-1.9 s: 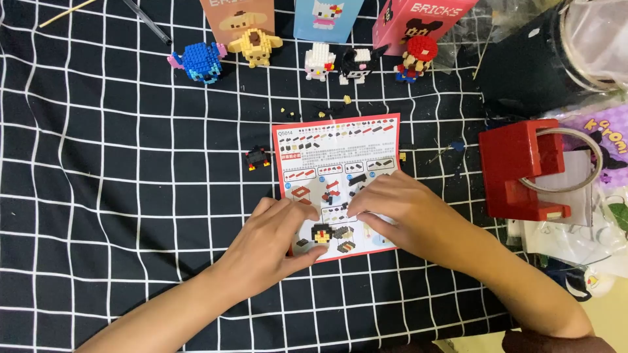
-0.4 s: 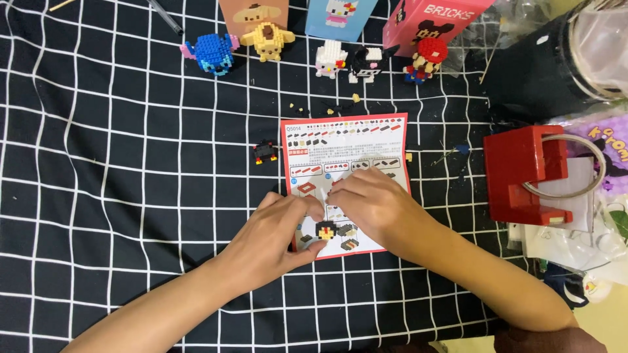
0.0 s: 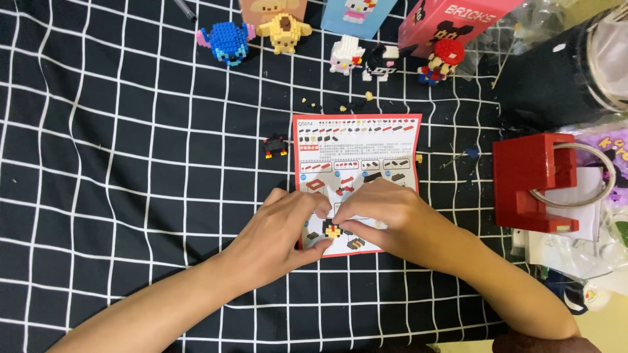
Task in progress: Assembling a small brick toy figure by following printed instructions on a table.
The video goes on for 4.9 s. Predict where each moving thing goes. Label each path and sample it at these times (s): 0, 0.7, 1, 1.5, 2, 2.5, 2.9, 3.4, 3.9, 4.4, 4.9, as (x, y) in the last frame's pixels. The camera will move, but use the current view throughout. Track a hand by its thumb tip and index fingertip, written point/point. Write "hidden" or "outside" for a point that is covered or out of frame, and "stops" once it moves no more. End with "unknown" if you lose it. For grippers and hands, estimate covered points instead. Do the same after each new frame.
left hand: (323, 243)/(329, 212) (321, 239)/(326, 210) (322, 240)/(325, 215) (323, 241)/(327, 211) (319, 243)/(326, 203) (318, 242)/(327, 195) (318, 241)/(327, 193) (317, 241)/(326, 191) (314, 241)/(327, 187) (314, 241)/(327, 185) (316, 242)/(327, 180)
right hand: (340, 224)/(334, 226) (328, 228)/(320, 238) (328, 230)/(317, 237) (334, 226)/(321, 232) (329, 226)/(326, 235) (326, 226)/(329, 234) (328, 225)/(337, 234) (320, 226)/(330, 237) (327, 221)/(340, 234) (325, 218)/(336, 231) (316, 217)/(326, 233)

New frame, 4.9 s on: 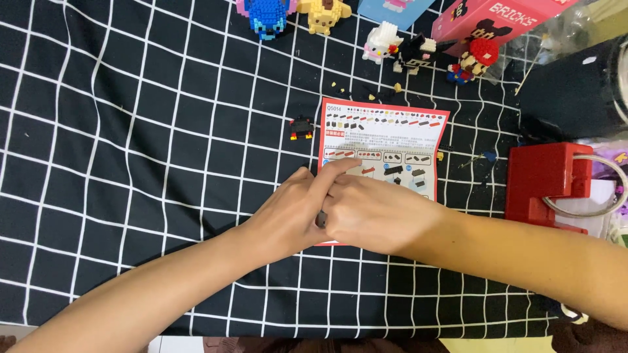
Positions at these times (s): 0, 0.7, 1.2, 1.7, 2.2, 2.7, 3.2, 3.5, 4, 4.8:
black and yellow brick figure head: hidden hidden (413, 256) (406, 264) (377, 227) stops
small black brick: hidden hidden (348, 213) (348, 213) (348, 213) (352, 219) (356, 224) (357, 224) (362, 221) hidden
left hand: (338, 227)/(359, 164) (330, 218)/(353, 163) (344, 225)/(362, 172) (344, 228)/(361, 181) (355, 244)/(367, 204) (356, 242)/(360, 213) (358, 232)/(365, 220) (360, 229)/(368, 218) (361, 224)/(370, 213) (363, 232)/(367, 219)
right hand: (338, 202)/(346, 219) (330, 209)/(340, 225) (417, 218)/(407, 210) (411, 277)/(402, 267) (393, 257)/(393, 233) (396, 229)/(389, 223) (395, 235)/(384, 226) (392, 242)/(385, 226) (381, 249)/(382, 223) (382, 238)/(381, 227)

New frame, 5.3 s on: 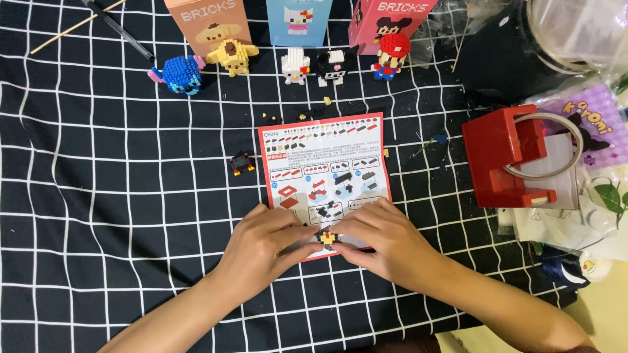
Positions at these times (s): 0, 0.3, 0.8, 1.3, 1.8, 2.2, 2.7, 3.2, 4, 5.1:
black and yellow brick figure head: (327, 237) (327, 237) (327, 236) (327, 236) (327, 236) (327, 235) (327, 234) (327, 234) (326, 232) (315, 224)
small black brick: hidden hidden (304, 226) (314, 219) (321, 223) hidden hidden hidden hidden hidden
left hand: (320, 251)/(316, 231) (320, 251)/(311, 237) (299, 236)/(305, 218) (304, 219)/(308, 217) (313, 227)/(318, 221) (324, 251)/(321, 219) (323, 245)/(320, 222) (325, 249)/(326, 220) (326, 244)/(324, 219) (313, 232)/(314, 216)
right hand: (335, 248)/(330, 234) (336, 250)/(331, 232) (327, 221)/(325, 213) (332, 221)/(333, 225) (346, 229)/(332, 231) (336, 248)/(332, 229) (335, 242)/(332, 228) (331, 248)/(326, 224) (337, 239)/(338, 228) (333, 222)/(328, 221)

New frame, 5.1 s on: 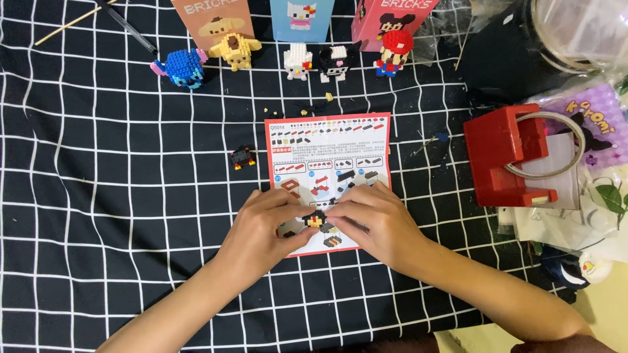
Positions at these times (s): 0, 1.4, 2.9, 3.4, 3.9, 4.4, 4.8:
right hand: (333, 219)/(328, 217) (357, 201)/(349, 198) (368, 249)/(344, 228) (364, 251)/(342, 226) (367, 229)/(355, 212) (356, 212)/(345, 203) (351, 214)/(342, 203)

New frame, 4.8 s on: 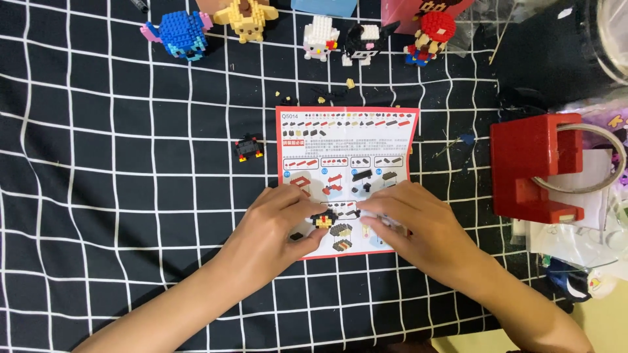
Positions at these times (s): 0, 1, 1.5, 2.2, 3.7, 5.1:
tiny black brick: (358, 213) (328, 213) (326, 214) (336, 215) hidden hidden
right hand: (367, 221)/(358, 209) (337, 217)/(326, 212) (334, 216)/(320, 213) (348, 216)/(333, 213) (342, 220)/(336, 218) (349, 218)/(343, 218)

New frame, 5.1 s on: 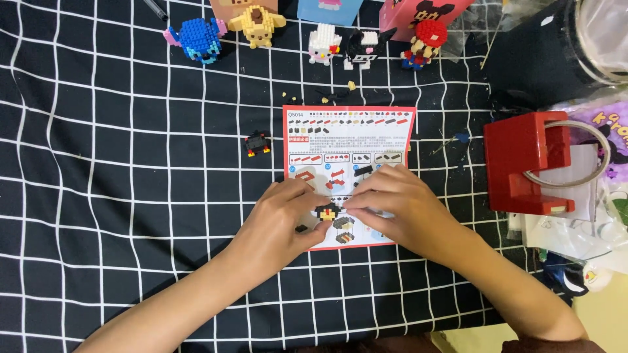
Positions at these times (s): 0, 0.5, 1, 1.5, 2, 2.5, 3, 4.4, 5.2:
tiny black brick: hidden hidden hidden (346, 205) (348, 206) (351, 208) (353, 210) hidden (366, 211)
right hand: (353, 210)/(348, 210) (347, 209)/(345, 212) (348, 210)/(345, 211) (361, 210)/(353, 208) (355, 214)/(349, 209) (355, 216)/(349, 211) (360, 214)/(353, 211) (382, 254)/(360, 224) (382, 232)/(365, 218)

